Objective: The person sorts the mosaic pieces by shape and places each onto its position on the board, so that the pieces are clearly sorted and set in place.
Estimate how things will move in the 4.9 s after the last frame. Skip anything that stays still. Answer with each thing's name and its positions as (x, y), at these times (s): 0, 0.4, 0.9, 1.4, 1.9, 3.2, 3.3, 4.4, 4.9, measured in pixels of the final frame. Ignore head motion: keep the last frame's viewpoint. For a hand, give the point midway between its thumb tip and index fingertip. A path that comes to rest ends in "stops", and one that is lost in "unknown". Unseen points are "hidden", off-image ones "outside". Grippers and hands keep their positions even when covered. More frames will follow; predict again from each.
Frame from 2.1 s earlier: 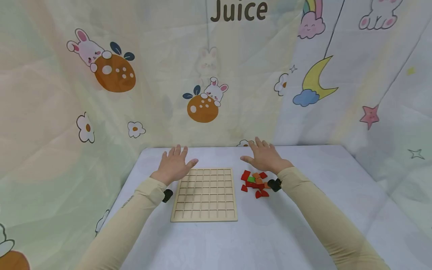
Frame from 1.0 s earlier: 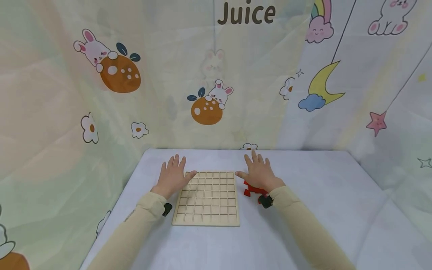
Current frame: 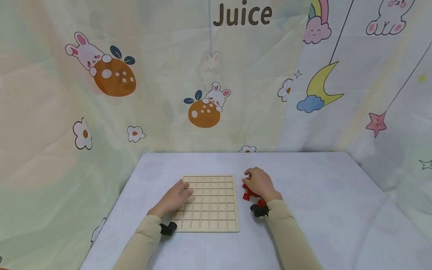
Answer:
red square tile: (245, 186) (245, 185) (247, 183) (246, 185) (245, 185) (233, 183) (233, 184) (230, 185) (230, 186)
left hand: (191, 189) (191, 191) (189, 191) (183, 191) (183, 193) (183, 193) (183, 193) (184, 194) (183, 198)
right hand: (246, 179) (247, 184) (249, 186) (248, 187) (247, 187) (234, 186) (234, 186) (231, 187) (242, 179)

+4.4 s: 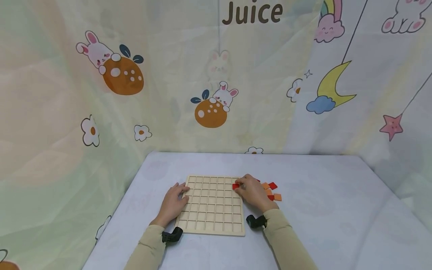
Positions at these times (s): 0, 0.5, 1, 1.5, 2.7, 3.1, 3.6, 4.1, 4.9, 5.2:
red square tile: hidden hidden (255, 182) (256, 182) (246, 181) (243, 180) (236, 182) (232, 183) stops
right hand: (237, 188) (249, 181) (259, 181) (259, 184) (249, 183) (246, 182) (239, 184) (233, 185) stops

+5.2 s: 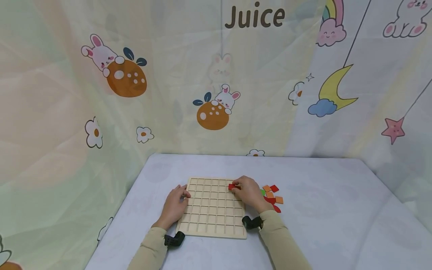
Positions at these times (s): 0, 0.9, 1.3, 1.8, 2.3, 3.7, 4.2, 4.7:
right hand: (233, 188) (232, 189) (231, 190) (231, 189) (245, 182) (278, 184) (280, 190) (279, 192)

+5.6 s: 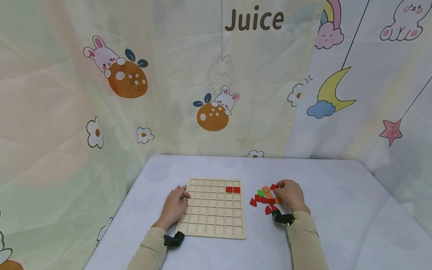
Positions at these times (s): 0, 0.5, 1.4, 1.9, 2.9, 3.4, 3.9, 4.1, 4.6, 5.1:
red square tile: (274, 187) (273, 183) (254, 180) (244, 179) (232, 179) (227, 183) (225, 185) (224, 187) stops
right hand: (279, 191) (277, 187) (257, 181) (247, 180) (233, 181) (228, 185) (226, 187) (225, 188) stops

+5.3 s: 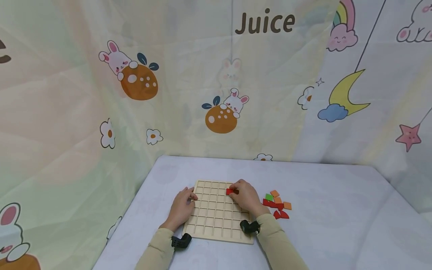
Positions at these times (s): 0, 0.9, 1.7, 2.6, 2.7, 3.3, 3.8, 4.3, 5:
right hand: (230, 193) (232, 191) (254, 184) (263, 188) (265, 187) (276, 188) (280, 193) stops

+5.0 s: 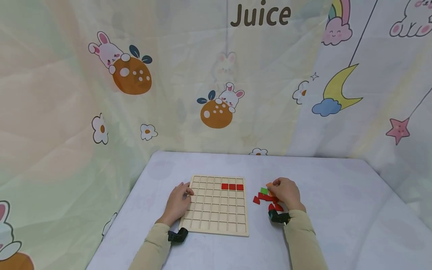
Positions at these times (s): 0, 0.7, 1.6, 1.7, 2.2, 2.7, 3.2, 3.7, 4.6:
orange square tile: (269, 185) (269, 184) (252, 180) (250, 179) (240, 179) (228, 181) (221, 184) (217, 185) (218, 186)
right hand: (274, 188) (273, 186) (255, 180) (252, 180) (241, 180) (230, 182) (221, 185) stops

